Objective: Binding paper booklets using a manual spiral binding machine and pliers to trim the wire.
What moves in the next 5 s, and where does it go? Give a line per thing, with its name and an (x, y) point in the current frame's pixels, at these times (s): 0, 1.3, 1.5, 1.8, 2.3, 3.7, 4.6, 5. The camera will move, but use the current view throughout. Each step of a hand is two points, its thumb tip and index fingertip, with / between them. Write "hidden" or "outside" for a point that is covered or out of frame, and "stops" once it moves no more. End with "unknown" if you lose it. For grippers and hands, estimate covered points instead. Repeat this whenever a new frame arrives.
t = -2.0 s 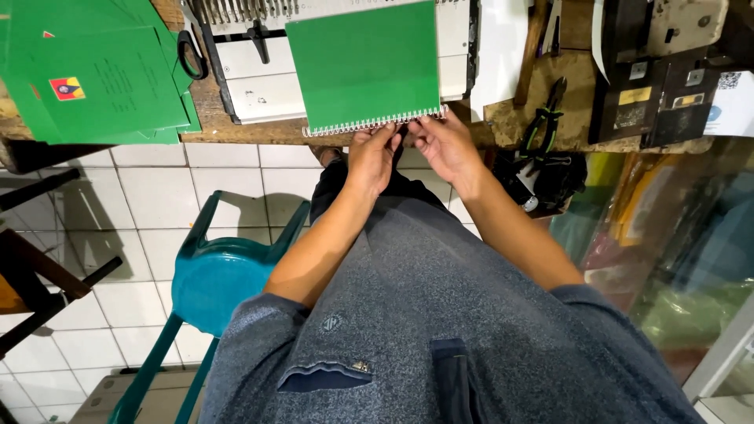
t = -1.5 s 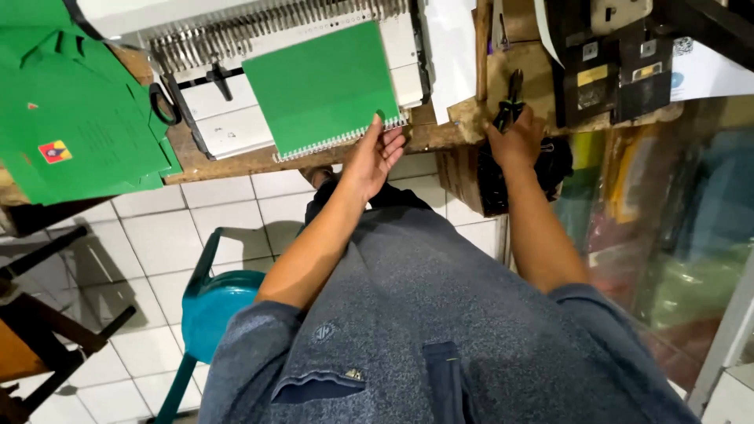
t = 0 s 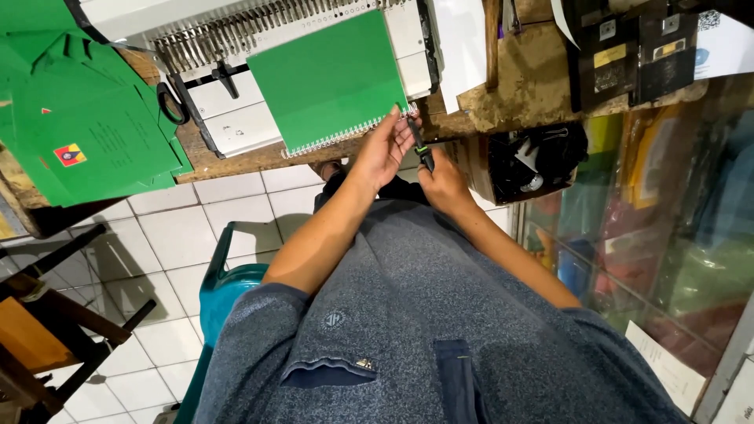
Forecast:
green spiral-bound booklet: (330, 82) (330, 88) (330, 88) (327, 88) (328, 94) (325, 92) (330, 95) (347, 92)
black and green pliers: (421, 144) (442, 211) (375, 197) (318, 193) (308, 193) (312, 185) (511, 101) (524, 68)
left hand: (395, 107)/(408, 114) (351, 181)/(354, 177) (269, 163)/(293, 160) (281, 148)/(292, 148) (285, 151)/(295, 151) (283, 153)/(294, 152) (364, 130)/(366, 114) (349, 120)/(350, 117)
right hand: (419, 168)/(427, 162) (434, 227)/(433, 216) (373, 214)/(373, 192) (317, 206)/(322, 190) (311, 204)/(320, 183) (307, 200)/(322, 179) (495, 112)/(511, 109) (506, 77)/(543, 55)

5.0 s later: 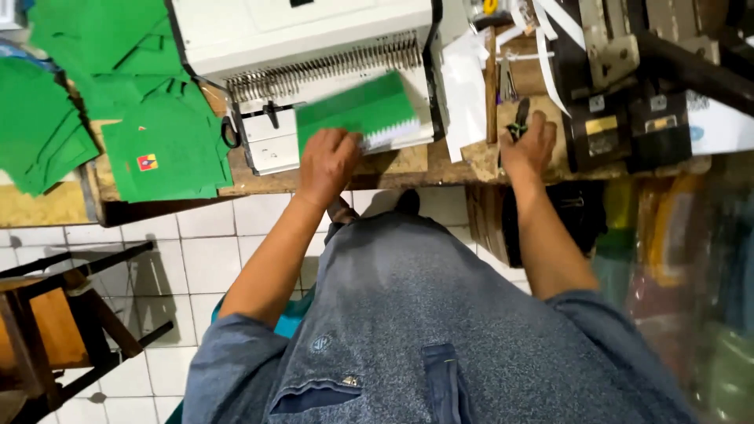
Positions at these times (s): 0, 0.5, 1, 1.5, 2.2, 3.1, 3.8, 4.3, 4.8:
green spiral-bound booklet: (357, 115) outside outside outside outside outside outside outside outside
black and green pliers: (518, 124) (511, 127) (504, 131) stops
left hand: (357, 140)/(358, 137) (332, 69)/(290, 40) outside outside outside outside outside outside outside
right hand: (504, 131)/(535, 116) (442, 59)/outside outside outside outside outside outside outside outside

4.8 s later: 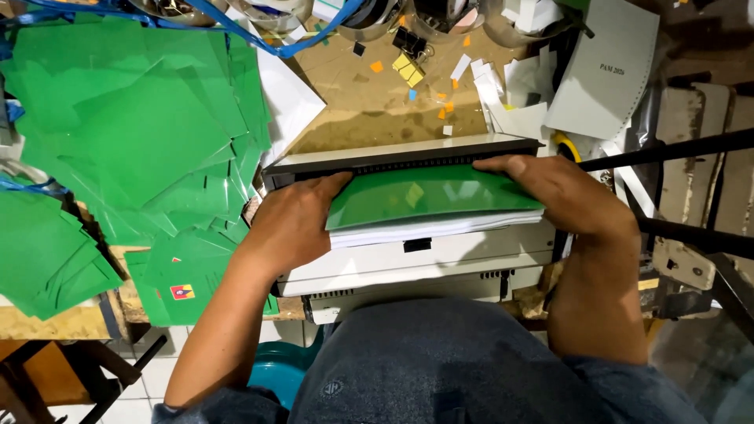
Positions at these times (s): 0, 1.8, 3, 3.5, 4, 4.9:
green spiral-bound booklet: (434, 203) (434, 202) (434, 200) (432, 200) (432, 207) (563, 397)
black binding machine lever: (674, 151) (659, 223) (596, 270) (588, 266) hidden hidden
left hand: (325, 222)/(342, 172) (341, 218)/(367, 188) (337, 217)/(364, 189) (333, 217)/(362, 189) (349, 253)/(370, 194) outside
right hand: (516, 162)/(478, 166) (733, 253)/(719, 273) (623, 298)/(621, 300) (615, 296)/(611, 300) outside outside

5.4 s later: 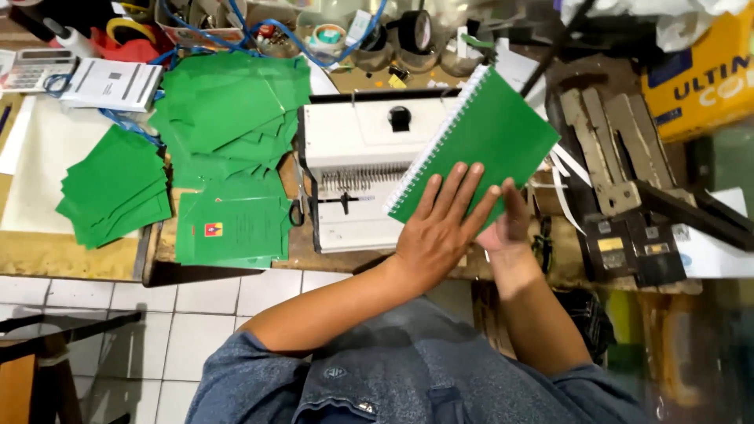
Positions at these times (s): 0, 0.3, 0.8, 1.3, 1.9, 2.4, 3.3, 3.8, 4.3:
green spiral-bound booklet: (474, 147) (486, 190) (442, 214) (304, 197) (252, 174) (223, 181) (95, 243) (74, 238) (58, 230)
left hand: (474, 217)/(497, 187) (481, 264)/(510, 238) (439, 300)/(444, 247) (191, 257)/(139, 210) (187, 235)/(167, 196) (179, 205)/(181, 183) (31, 222)/(50, 210) (12, 246)/(28, 234) outside
right hand: (514, 185)/(494, 161) (540, 227)/(504, 192) (480, 251)/(448, 210) (305, 218)/(300, 189) (258, 184)/(257, 160) (220, 172)/(230, 132) (93, 237)/(114, 218) (86, 232)/(102, 214) (54, 235)/(79, 211)

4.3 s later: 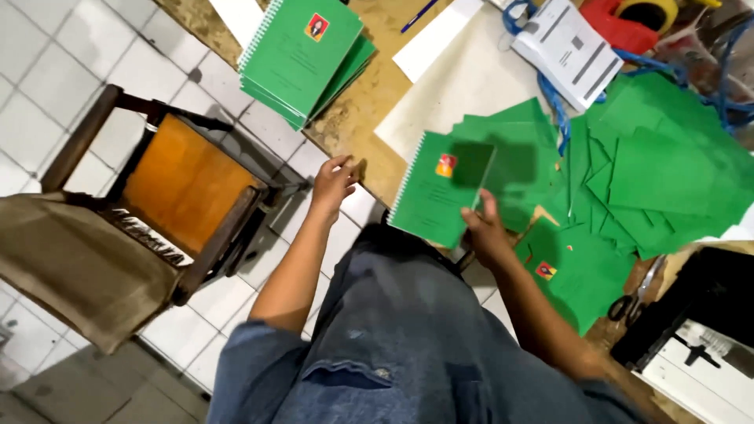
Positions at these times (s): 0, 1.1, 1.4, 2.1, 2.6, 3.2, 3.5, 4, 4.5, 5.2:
green spiral-bound booklet: (441, 190) (412, 164) (366, 129) (351, 115) (346, 108) stops
stack of green spiral-bound booklets: (304, 53) (304, 53) (300, 58) (297, 58) (286, 51) (269, 39) stops
plain glossy green cover sheet: (509, 153) (509, 153) (509, 153) (509, 153) (509, 153) (509, 153) (509, 153) (509, 171) (519, 191) (673, 298)
left hand: (350, 167)/(344, 160) (401, 92)/(401, 62) (248, 28)/(233, 7) (234, 25)/(236, 35) (194, 50)/(216, 72) (237, 61)/(200, 63) (416, 194)/(408, 150) (498, 227)/(510, 189) (500, 244)/(515, 233) (529, 297)/(513, 297)
right hand: (461, 213)/(478, 192) (418, 188)/(437, 175) (374, 149)/(394, 139) (351, 134)/(370, 121) (347, 131)/(371, 118) (437, 269)/(446, 263) (478, 321)/(486, 308) (526, 383)/(531, 372) (568, 270)/(549, 261) (717, 363)/(747, 353)

